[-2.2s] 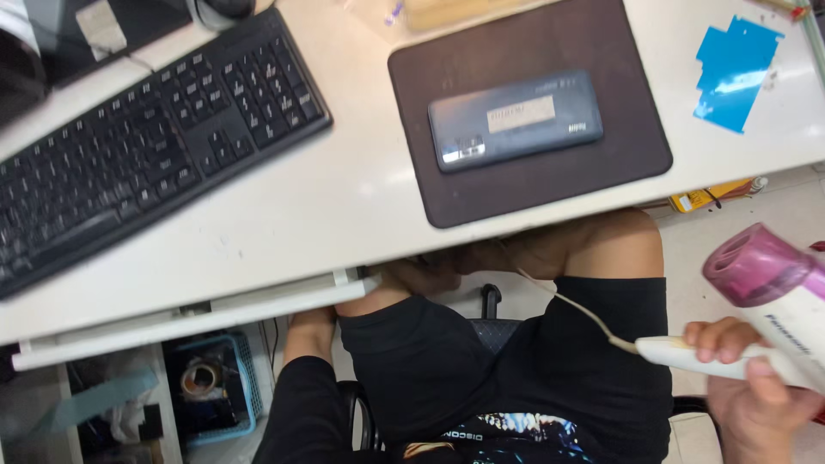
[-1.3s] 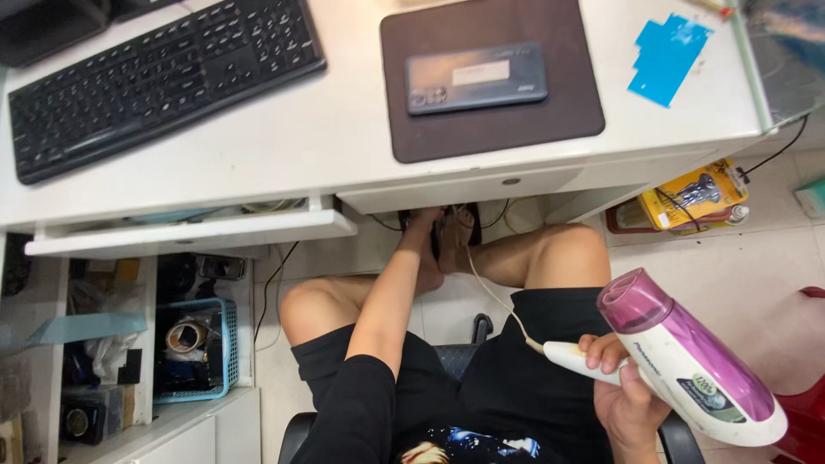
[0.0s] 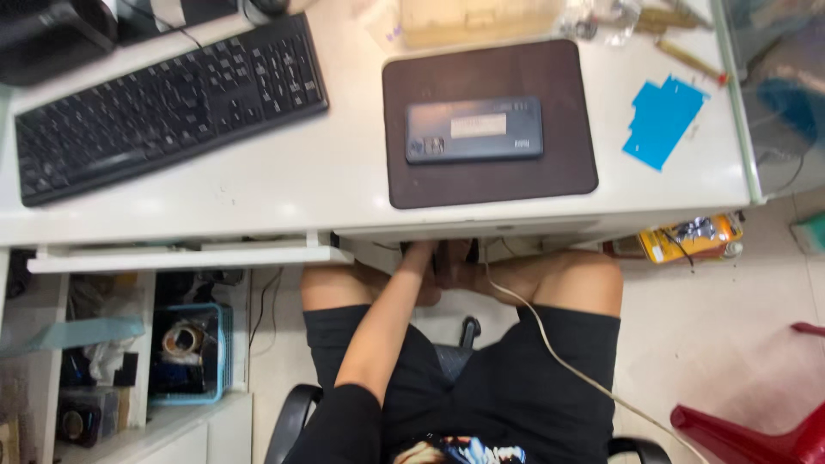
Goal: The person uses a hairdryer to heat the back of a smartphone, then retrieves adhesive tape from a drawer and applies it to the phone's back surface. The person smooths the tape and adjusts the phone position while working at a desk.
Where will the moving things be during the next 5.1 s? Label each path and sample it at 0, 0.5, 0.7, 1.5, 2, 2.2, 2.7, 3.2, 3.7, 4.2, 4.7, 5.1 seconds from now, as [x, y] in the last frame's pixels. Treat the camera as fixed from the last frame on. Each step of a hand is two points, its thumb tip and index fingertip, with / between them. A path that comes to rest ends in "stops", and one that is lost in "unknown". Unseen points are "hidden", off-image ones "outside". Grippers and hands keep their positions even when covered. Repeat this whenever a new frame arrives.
white and pink hair dryer: hidden [716, 271] [704, 232] [589, 25] [562, 29] [574, 34] [629, 71] [584, 76] [643, 38] [673, 57] [669, 85] [662, 77]
left hand: [446, 192]/[435, 183] [471, 263]/[472, 217] [475, 189]/[479, 107] [515, 113]/outside [524, 82]/[511, 3] [532, 87]/[519, 10] [485, 180]/[498, 88] [510, 172]/[506, 62] [482, 185]/[496, 127] [469, 192]/[489, 138] [481, 181]/[486, 122] [483, 184]/[484, 125]
right hand: [749, 364]/[746, 357] [734, 289]/[749, 276] [745, 247]/[769, 230] [652, 119]/[686, 30] [652, 136]/[683, 33] [659, 145]/[686, 46] [703, 188]/[742, 118] [689, 156]/[717, 73] [723, 135]/[765, 46] [735, 163]/[788, 78] [731, 190]/[763, 126] [723, 180]/[752, 116]

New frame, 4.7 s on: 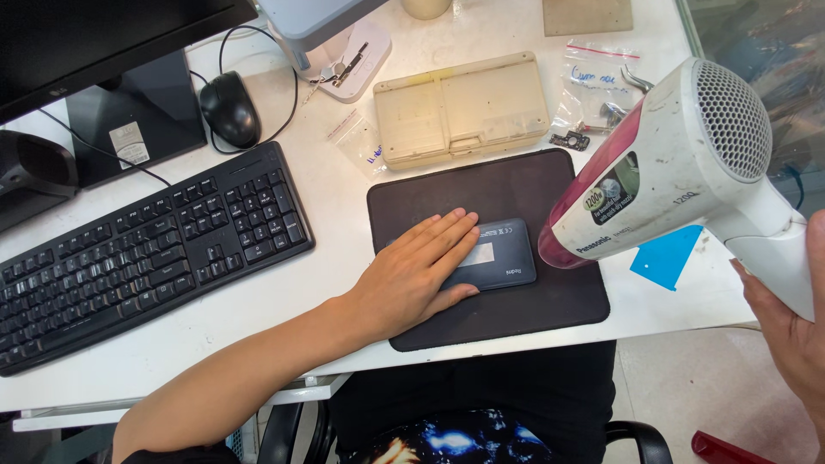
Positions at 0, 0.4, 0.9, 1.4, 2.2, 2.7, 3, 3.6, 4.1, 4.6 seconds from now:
white and pink hair dryer: [670, 165] [664, 160] [686, 152] [679, 157] [641, 151] [638, 151] [632, 154] [649, 165] [650, 164] [702, 144]
left hand: [475, 295]/[477, 231] [478, 300]/[475, 235] [476, 293]/[479, 237] [465, 290]/[477, 239] [484, 310]/[505, 254] [482, 299]/[506, 252] [482, 297]/[506, 250] [464, 297]/[467, 233] [450, 305]/[439, 219] [449, 299]/[444, 232]
right hand: [737, 284]/[773, 227] [730, 276]/[761, 220] [743, 279]/[767, 237] [741, 279]/[774, 233] [725, 263]/[776, 215] [723, 264]/[770, 210] [717, 268]/[762, 219] [722, 279]/[770, 230] [724, 280]/[773, 231] [745, 266]/[745, 249]

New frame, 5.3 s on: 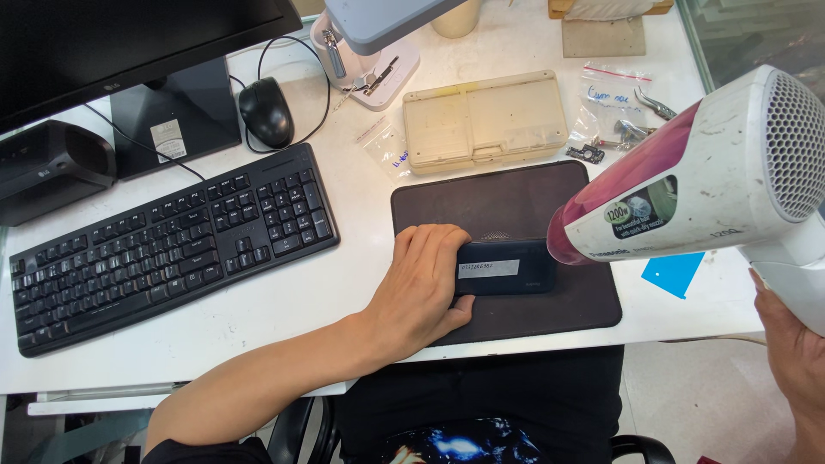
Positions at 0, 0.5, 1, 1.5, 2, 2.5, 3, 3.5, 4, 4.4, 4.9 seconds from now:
white and pink hair dryer: [712, 178] [709, 154] [694, 154] [685, 167] [675, 176] [669, 177] [672, 184] [667, 176] [662, 170] [661, 172] [650, 171]
dark blue smartphone: [487, 268] [489, 267] [483, 271] [483, 271] [483, 271] [483, 271] [483, 271] [479, 272] [483, 277] [475, 285] [475, 285]
left hand: [468, 299]/[467, 241] [470, 309]/[478, 243] [491, 308]/[499, 247] [494, 307]/[504, 243] [493, 313]/[496, 245] [494, 332]/[508, 258] [491, 334]/[511, 267] [435, 316]/[444, 237] [415, 317]/[425, 236] [432, 284]/[413, 257] [460, 313]/[476, 241]
right hand: [751, 288]/[755, 272] [754, 275]/[756, 256] [735, 275]/[747, 256] [732, 286]/[763, 249] [731, 292]/[785, 245] [726, 289]/[780, 246] [731, 293]/[780, 245] [728, 288]/[756, 251] [715, 304]/[736, 271] [717, 308]/[740, 272] [714, 280]/[757, 236]

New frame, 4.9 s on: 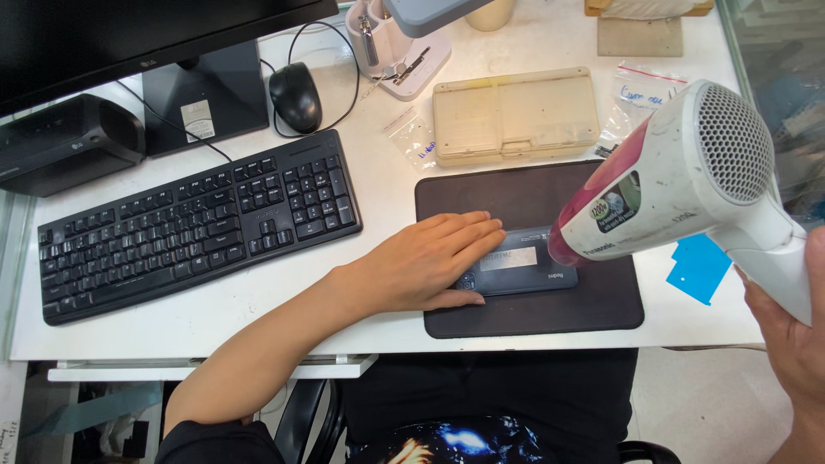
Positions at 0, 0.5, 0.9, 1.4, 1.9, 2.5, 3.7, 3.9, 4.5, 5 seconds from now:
white and pink hair dryer: [674, 177] [667, 160] [656, 160] [663, 166] [675, 165] [688, 170] [668, 164] [669, 159] [673, 157] [669, 151]
left hand: [479, 305]/[498, 235] [497, 305]/[503, 228] [504, 313]/[510, 232] [500, 304]/[509, 239] [501, 325]/[522, 245] [491, 330]/[519, 273] [505, 295]/[512, 231] [503, 295]/[511, 232] [493, 296]/[487, 233] [486, 302]/[472, 236]
right hand: [737, 289]/[783, 243] [734, 269]/[782, 225] [734, 268]/[785, 223] [735, 272]/[784, 228] [741, 274]/[789, 229] [750, 280]/[797, 233] [748, 263]/[802, 223] [749, 260]/[804, 218] [746, 261]/[799, 215] [748, 250]/[804, 206]

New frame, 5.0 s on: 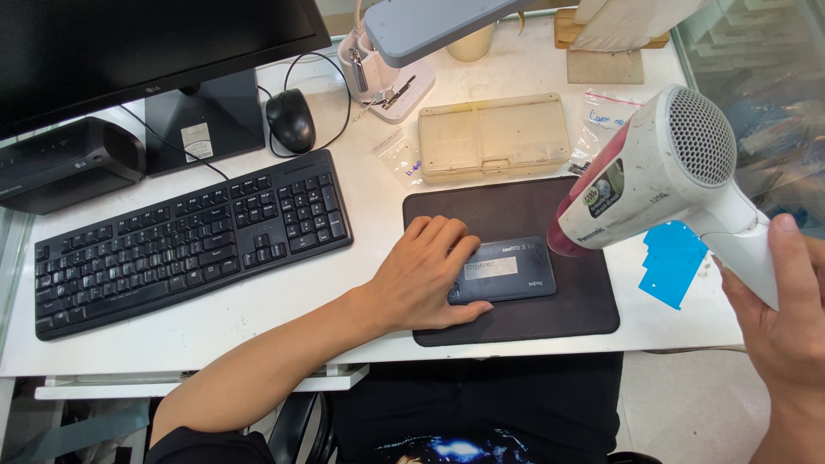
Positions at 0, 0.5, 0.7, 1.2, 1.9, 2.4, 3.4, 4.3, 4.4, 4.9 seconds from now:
white and pink hair dryer: [651, 171] [612, 158] [622, 158] [637, 175] [658, 201] [632, 206] [566, 162] [492, 166] [490, 169] [569, 160]
left hand: [483, 311]/[469, 248] [460, 310]/[429, 253] [463, 310]/[451, 240] [485, 301]/[449, 258] [487, 318]/[496, 227] [486, 317]/[485, 234] [434, 333]/[402, 245] [422, 324]/[396, 241] [422, 325]/[398, 240] [472, 329]/[470, 233]
right hand: [725, 264]/[772, 223] [691, 249]/[729, 201] [703, 252]/[744, 207] [710, 264]/[756, 223] [729, 290]/[779, 255] [712, 291]/[750, 253] [658, 230]/[678, 190] [593, 233]/[595, 187] [593, 234]/[595, 189] [667, 229]/[683, 184]

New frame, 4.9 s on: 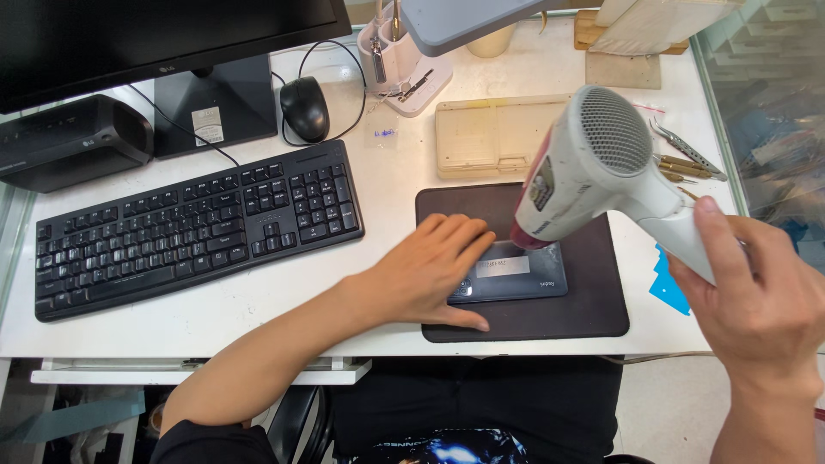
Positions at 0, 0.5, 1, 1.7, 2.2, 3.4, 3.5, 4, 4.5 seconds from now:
white and pink hair dryer: [586, 168] [692, 217] [665, 243] [659, 164] [661, 173] [674, 173] [676, 174] [680, 174] [669, 178]
left hand: [482, 330]/[484, 235] [503, 344]/[535, 285] [502, 348]/[537, 296] [500, 313]/[508, 249] [507, 312]/[507, 235] [502, 301]/[495, 274] [503, 303]/[505, 258] [510, 315]/[515, 259] [504, 308]/[512, 248]
right hand: [679, 239]/[701, 196] [750, 314]/[791, 275] [749, 323]/[792, 283] [719, 264]/[777, 219] [719, 264]/[783, 225] [726, 271]/[799, 232] [728, 271]/[801, 231] [732, 269]/[809, 234] [731, 271]/[795, 235]

